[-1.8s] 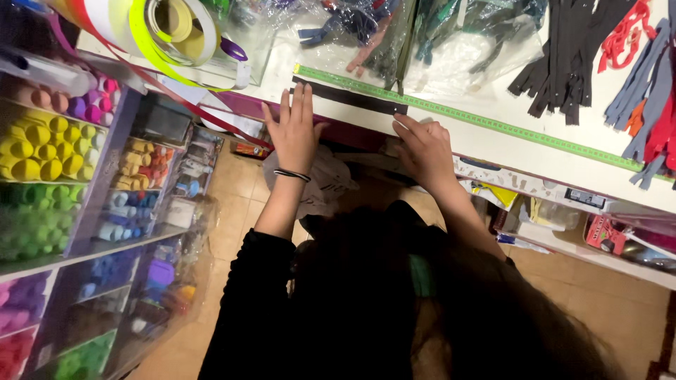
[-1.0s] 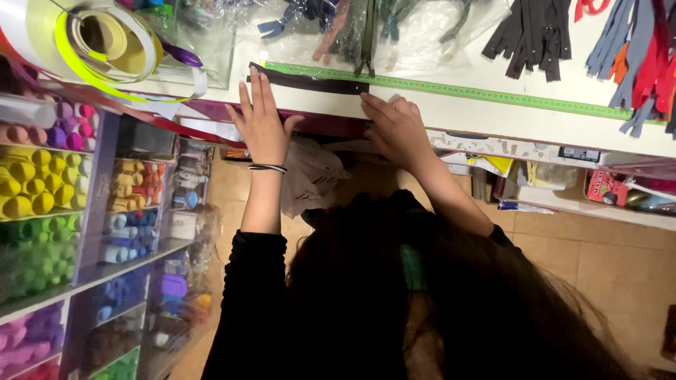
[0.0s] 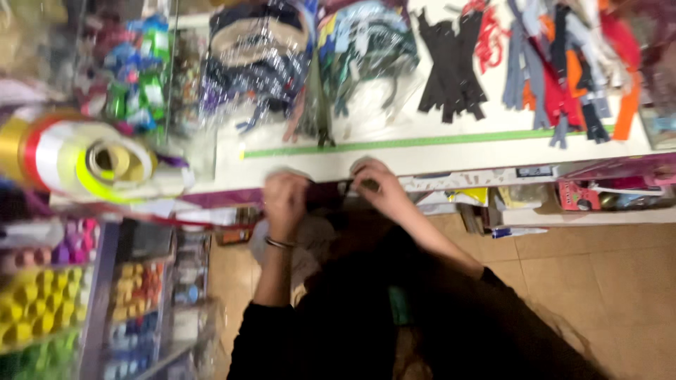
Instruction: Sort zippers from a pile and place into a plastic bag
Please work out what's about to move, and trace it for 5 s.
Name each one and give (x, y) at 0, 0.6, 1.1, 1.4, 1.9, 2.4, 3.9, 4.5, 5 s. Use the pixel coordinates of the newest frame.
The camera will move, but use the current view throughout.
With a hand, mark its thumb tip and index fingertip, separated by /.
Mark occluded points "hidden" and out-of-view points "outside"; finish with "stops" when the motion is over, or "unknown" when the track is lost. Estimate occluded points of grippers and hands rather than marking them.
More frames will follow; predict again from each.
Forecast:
black zipper: (327, 188) (383, 135) hidden hidden hidden hidden hidden hidden hidden
black zipper: hidden hidden hidden hidden hidden hidden (405, 137) (463, 124) (415, 145)
left hand: (303, 183)/(303, 184) (357, 125)/(359, 116) (348, 112)/(354, 96) (348, 120)/(358, 100) (343, 123)/(355, 103) (343, 123)/(357, 102) (384, 145)/(376, 124) (431, 140)/(432, 130) (375, 152)/(376, 148)
right hand: (352, 187)/(353, 183) (387, 153)/(392, 151) (358, 111)/(360, 107) (376, 94)/(380, 86) (353, 81)/(365, 63) (366, 111)/(362, 101) (437, 150)/(433, 157) (509, 115)/(505, 117) (459, 137)/(453, 142)

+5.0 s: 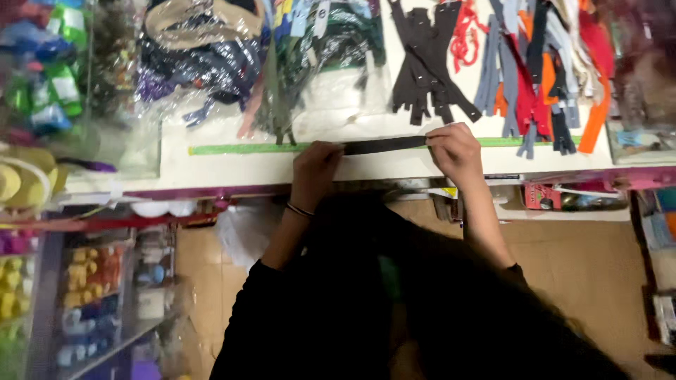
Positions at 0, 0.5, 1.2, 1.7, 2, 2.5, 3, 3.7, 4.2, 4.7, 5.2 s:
black zipper: (384, 145) (254, 167) (230, 157) (233, 156) (278, 172) (338, 69) hidden hidden hidden hidden hidden
black zipper: hidden hidden hidden hidden hidden hidden hidden (460, 68) (355, 157) (277, 159) (259, 161)
left hand: (342, 151)/(343, 146) (222, 177)/(219, 167) (222, 171)/(197, 160) (221, 173)/(202, 162) (231, 190)/(237, 186) (330, 114)/(328, 100) (337, 144)/(338, 131) (340, 146)/(340, 140) (337, 173)/(343, 171) (228, 167)/(224, 162) (249, 175)/(240, 162)
right hand: (431, 138)/(425, 145) (310, 184)/(305, 171) (284, 200)/(282, 162) (288, 192)/(285, 160) (320, 174)/(323, 172) (357, 113)/(363, 101) (452, 103)/(455, 94) (478, 102)/(482, 103) (386, 146)/(386, 147) (332, 164)/(329, 164) (314, 181)/(309, 176)

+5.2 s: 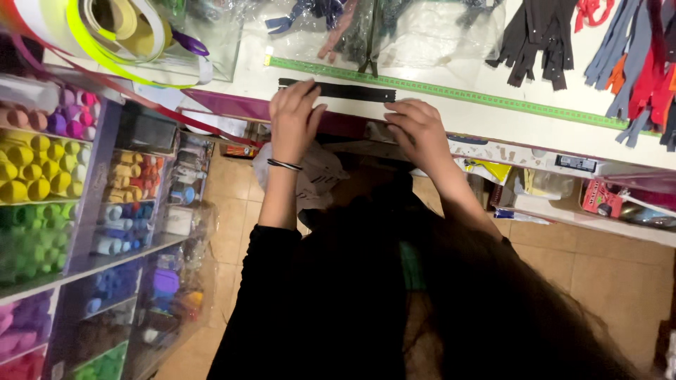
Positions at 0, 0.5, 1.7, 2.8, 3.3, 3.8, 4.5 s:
black zipper: (338, 91) (311, 85) (313, 76) outside hidden hidden hidden
black zipper: hidden hidden hidden hidden (563, 18) (506, 66) (374, 110)
left hand: (323, 104)/(318, 88) (303, 101)/(292, 82) (291, 96)/(279, 75) (445, 60)/(441, 26) (441, 75)/(445, 65) (472, 89)/(485, 93) (346, 103)/(337, 85)
right hand: (389, 124)/(386, 118) (365, 136)/(363, 106) (362, 122)/(367, 93) (456, 56)/(461, 34) (532, 56)/(535, 44) (506, 121)/(504, 122) (425, 128)/(428, 122)

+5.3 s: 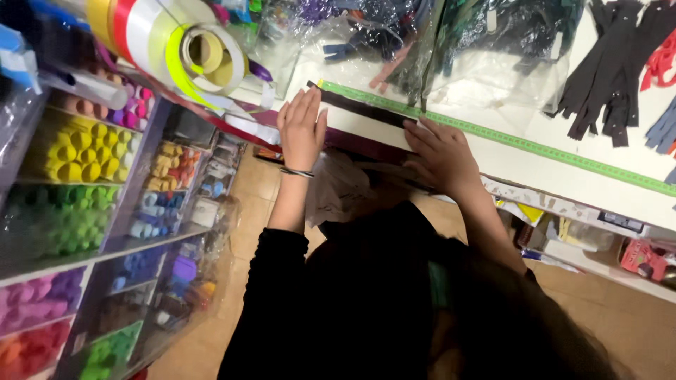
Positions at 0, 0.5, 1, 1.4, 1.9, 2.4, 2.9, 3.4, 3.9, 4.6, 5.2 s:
black zipper: (361, 108) (364, 106) (408, 117) (506, 49) hidden hidden hidden hidden hidden hidden hidden
black zipper: hidden hidden hidden hidden hidden (634, 83) (634, 110) (483, 137) (405, 116) (367, 101) (377, 135)
left hand: (326, 110)/(320, 91) (324, 111)/(322, 92) (362, 126)/(367, 125) (474, 97)/(473, 86) (488, 116)/(498, 107) (572, 136)/(601, 121) (567, 145)/(588, 128) (456, 129)/(454, 126) (345, 111)/(347, 99) (334, 107)/(327, 92) (339, 128)/(342, 122)
right hand: (408, 162)/(404, 132) (408, 154)/(410, 129) (443, 153)/(439, 151) (519, 109)/(526, 91) (608, 120)/(621, 108) (612, 123)/(619, 116) (597, 138)/(594, 137) (505, 153)/(516, 148) (450, 138)/(454, 131) (404, 147)/(410, 133) (415, 148)/(421, 139)

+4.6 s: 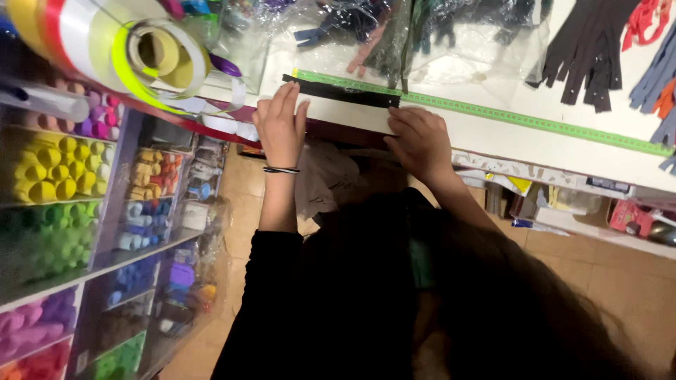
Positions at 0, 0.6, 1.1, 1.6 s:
black zipper: (341, 93) (356, 127) (487, 67) (505, 20)
left hand: (308, 102)/(299, 86) (316, 123)/(318, 117) (445, 99)/(444, 95) (489, 72)/(483, 30)
right hand: (384, 136)/(389, 122) (396, 136)/(401, 127) (486, 109)/(496, 108) (491, 86)/(509, 45)

